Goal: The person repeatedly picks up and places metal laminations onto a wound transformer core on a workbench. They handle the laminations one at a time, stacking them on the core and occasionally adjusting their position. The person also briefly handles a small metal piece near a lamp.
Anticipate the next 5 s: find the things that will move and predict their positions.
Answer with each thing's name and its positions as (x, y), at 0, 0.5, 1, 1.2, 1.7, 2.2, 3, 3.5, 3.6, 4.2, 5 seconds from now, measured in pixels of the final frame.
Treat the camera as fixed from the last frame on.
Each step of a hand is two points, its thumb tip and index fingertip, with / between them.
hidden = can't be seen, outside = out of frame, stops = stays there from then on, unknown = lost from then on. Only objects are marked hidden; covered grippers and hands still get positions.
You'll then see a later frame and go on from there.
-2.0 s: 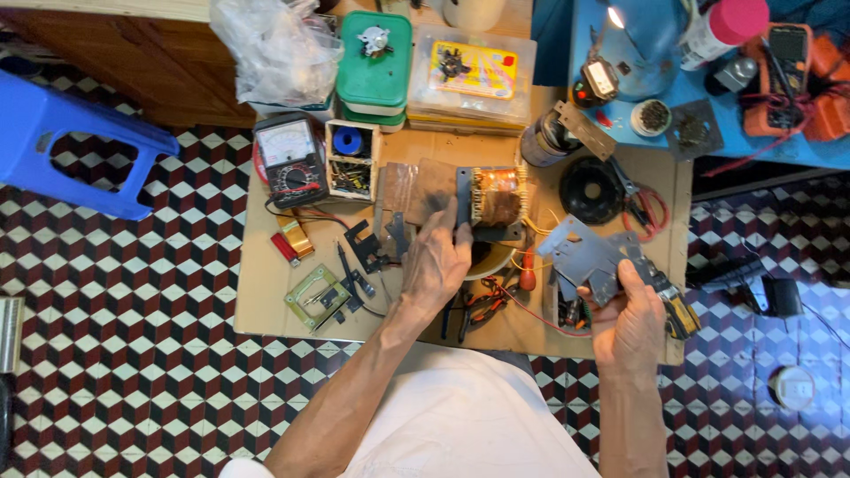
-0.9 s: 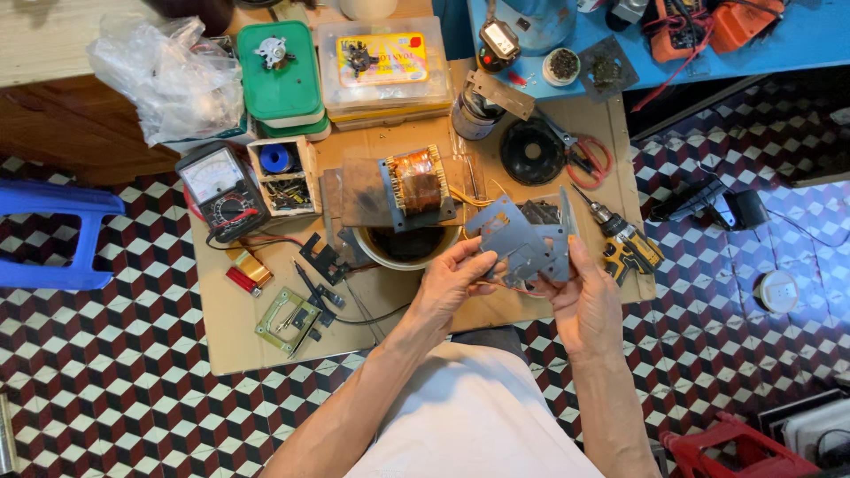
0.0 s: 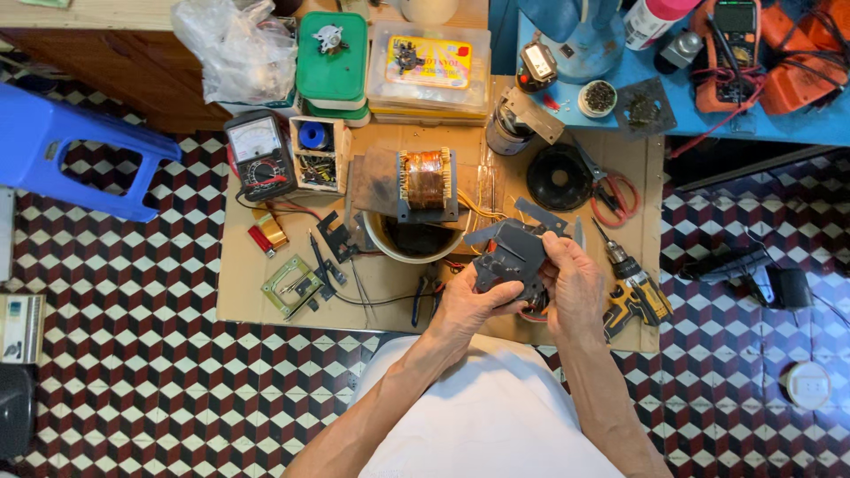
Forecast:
E-shaped steel lamination: (515, 256) (517, 210) (511, 195) (489, 191) (464, 187) (458, 187) hidden hidden hidden hidden hidden
E-shaped steel lamination: hidden (466, 297) (397, 275) (380, 272) (383, 268) (391, 268) (444, 297) (466, 296) (463, 296) (413, 248) (396, 189)
narrow steel lamination strip: hidden (460, 284) (380, 257) (367, 247) (364, 239) (367, 243) (432, 250) (367, 198) (371, 178) (374, 166) hidden
left hand: (514, 285)/(513, 268) (467, 307)/(474, 296) (396, 292)/(413, 296) (375, 284)/(385, 276) (358, 277)/(384, 272) (365, 277)/(387, 271) (416, 277)/(440, 286) (364, 226)/(366, 220) (368, 206)/(369, 203) (379, 284)/(388, 269) (368, 186)/(371, 179)
right hand: (552, 240)/(542, 248) (536, 212)/(530, 209) (526, 196)/(523, 197) (508, 186)/(504, 188) (480, 181)/(477, 184) (473, 182)/(470, 180) (456, 258)/(448, 256) (478, 257)/(471, 256) (480, 259)/(473, 257) (442, 257)/(443, 256) (555, 274)/(557, 271)

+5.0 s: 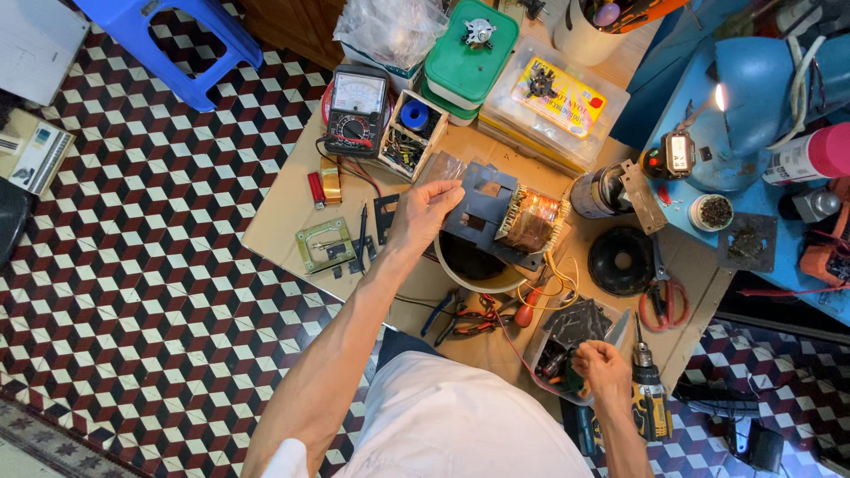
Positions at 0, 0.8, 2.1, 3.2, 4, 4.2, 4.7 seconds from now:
E-shaped steel lamination: (483, 206) (484, 201) (484, 201) (494, 209) (503, 211) (504, 204) hidden
left hand: (460, 192)/(462, 185) (462, 189)/(464, 183) (476, 207)/(466, 185) (484, 207)/(476, 200) (489, 207)/(491, 206) (495, 218)/(495, 207) (495, 252)/(485, 194)
right hand: (583, 344)/(584, 341) (585, 340)/(609, 347) (582, 341)/(605, 344) (581, 287)/(585, 277) (552, 245)/(553, 239) (553, 248)/(550, 244) (547, 268)/(556, 251)

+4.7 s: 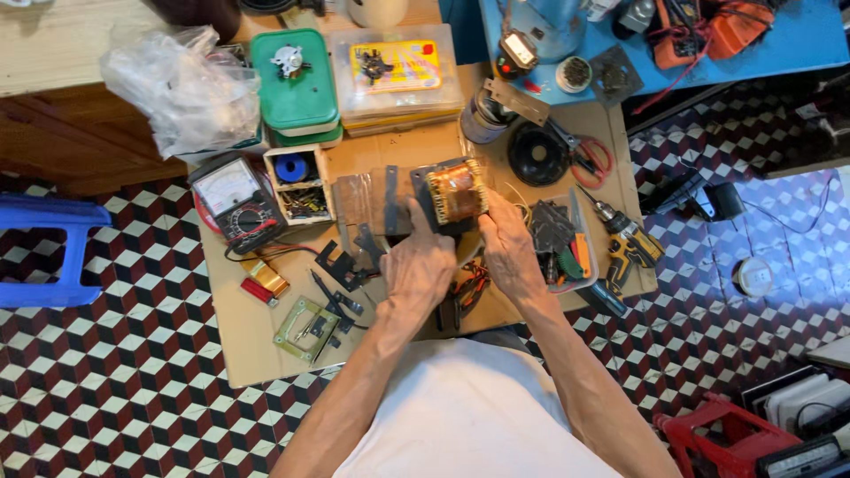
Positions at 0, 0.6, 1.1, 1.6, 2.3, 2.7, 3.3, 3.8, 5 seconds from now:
copper-wound transformer core: (452, 194) (479, 188) stops
E-shaped steel lamination: hidden (532, 220) (549, 215) (576, 211) (533, 205) (543, 220) (548, 232) (518, 185) (489, 180)
narrow steel lamination strip: hidden hidden hidden hidden hidden hidden (583, 207) (554, 166) (522, 157)
left hand: (444, 239)/(400, 199) (454, 285)/(413, 252) (517, 285)/(489, 257) (569, 236)/(567, 232) (532, 236)/(519, 220) (551, 208)/(544, 197) (568, 222)/(556, 213) (473, 255)/(457, 243) (439, 223)/(418, 203)
right hand: (492, 219)/(488, 200) (539, 234)/(555, 207) (572, 221)/(575, 220) (601, 215)/(594, 219) (562, 210)/(550, 207) (574, 221)/(560, 216) (582, 227)/(566, 224) (547, 181)/(542, 189) (518, 172)/(513, 179)

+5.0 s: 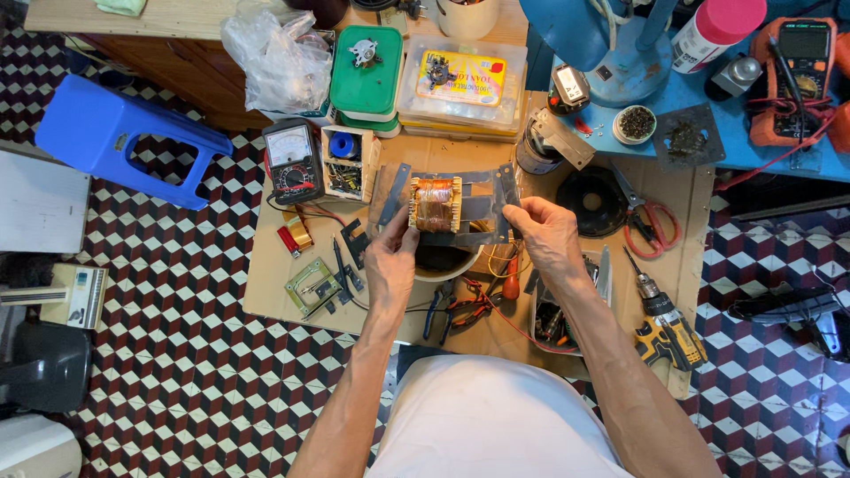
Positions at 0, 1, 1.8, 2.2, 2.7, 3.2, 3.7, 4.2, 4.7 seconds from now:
E-shaped steel lamination: (479, 207) (462, 206) hidden hidden hidden hidden hidden hidden hidden
narrow steel lamination strip: (510, 194) (477, 192) (476, 206) (476, 206) (476, 206) (476, 206) hidden hidden hidden
E-shaped steel lamination: hidden hidden (564, 280) (564, 280) (569, 283) (535, 326) (382, 224) (407, 204) (412, 204)
left hand: (415, 229)/(406, 206) (423, 248)/(411, 200) (406, 285)/(392, 248) (476, 324)/(471, 285) (497, 330)/(496, 291) (525, 335)/(522, 327) (360, 233)/(369, 220) (382, 208)/(393, 198) (387, 211)/(394, 203)
right hand: (507, 208)/(504, 215) (476, 208)/(479, 217) (577, 300)/(591, 278) (566, 293)/(583, 271) (567, 299)/(582, 275) (550, 335)/(546, 316) (491, 228)/(494, 227) (470, 211)/(477, 209) (473, 210)/(480, 208)

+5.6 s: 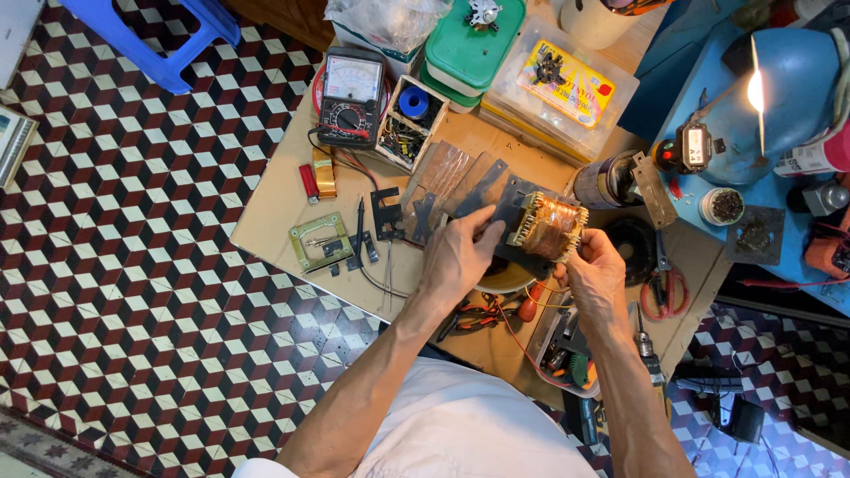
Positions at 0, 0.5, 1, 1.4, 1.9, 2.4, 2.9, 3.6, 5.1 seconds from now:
narrow steel lamination strip: hidden (642, 290) (655, 300) (667, 310) (686, 324) (637, 250) (606, 244) (634, 293) (648, 345)
E-shaped steel lamination: hidden hidden (599, 321) (617, 330) (628, 311) (590, 244) (583, 243) hidden hidden
E-shaped steel lamination: hidden hidden hidden hidden hidden hidden hidden (602, 314) (565, 332)
left hand: (499, 225)/(491, 207) (500, 243)/(491, 199) (493, 271)/(474, 228) (554, 340)/(540, 295) (603, 327)/(602, 323) (508, 242)/(492, 216) (514, 243)/(515, 218) (505, 258)/(489, 215) (572, 347)/(570, 347)
right hand: (560, 241)/(563, 238) (621, 290)/(622, 291) (575, 354)/(597, 323) (619, 356)/(630, 348) (658, 330)/(651, 325) (615, 253)/(609, 258) (592, 246)/(579, 245) (621, 298)/(633, 290) (631, 354)/(619, 347)

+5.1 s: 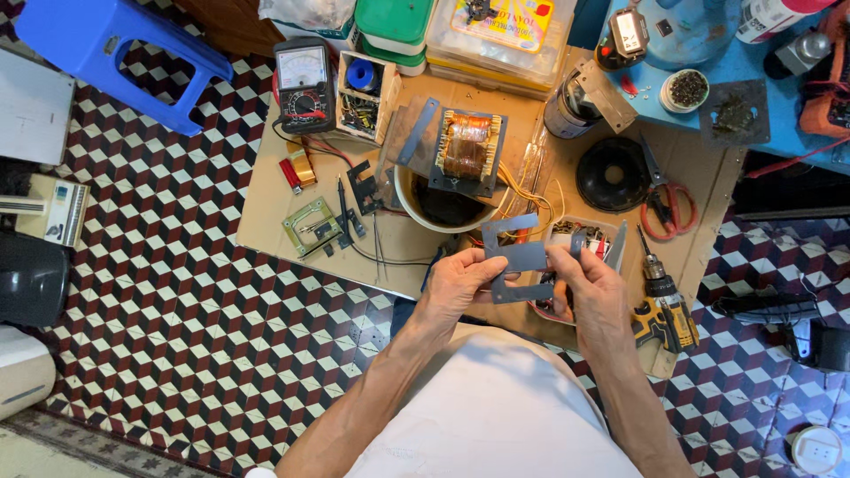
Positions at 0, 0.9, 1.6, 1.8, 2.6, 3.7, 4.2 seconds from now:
narrow steel lamination strip: (576, 244) (566, 163) (556, 124) (533, 135) hidden hidden hidden
E-shaped steel lamination: (517, 258) (346, 131) (361, 119) (413, 147) (422, 153) (452, 158) hidden
left hand: (499, 258)/(506, 262) (304, 143)/(295, 118) (325, 118)/(328, 108) (368, 138)/(366, 115) (376, 139)/(377, 102) (423, 150)/(418, 101) (430, 150)/(422, 121)
right hand: (560, 256)/(552, 254) (544, 172)/(542, 176) (534, 136)/(532, 141) (519, 148)/(516, 150) (508, 151)/(510, 157) (502, 150)/(503, 154) (495, 155)/(499, 156)

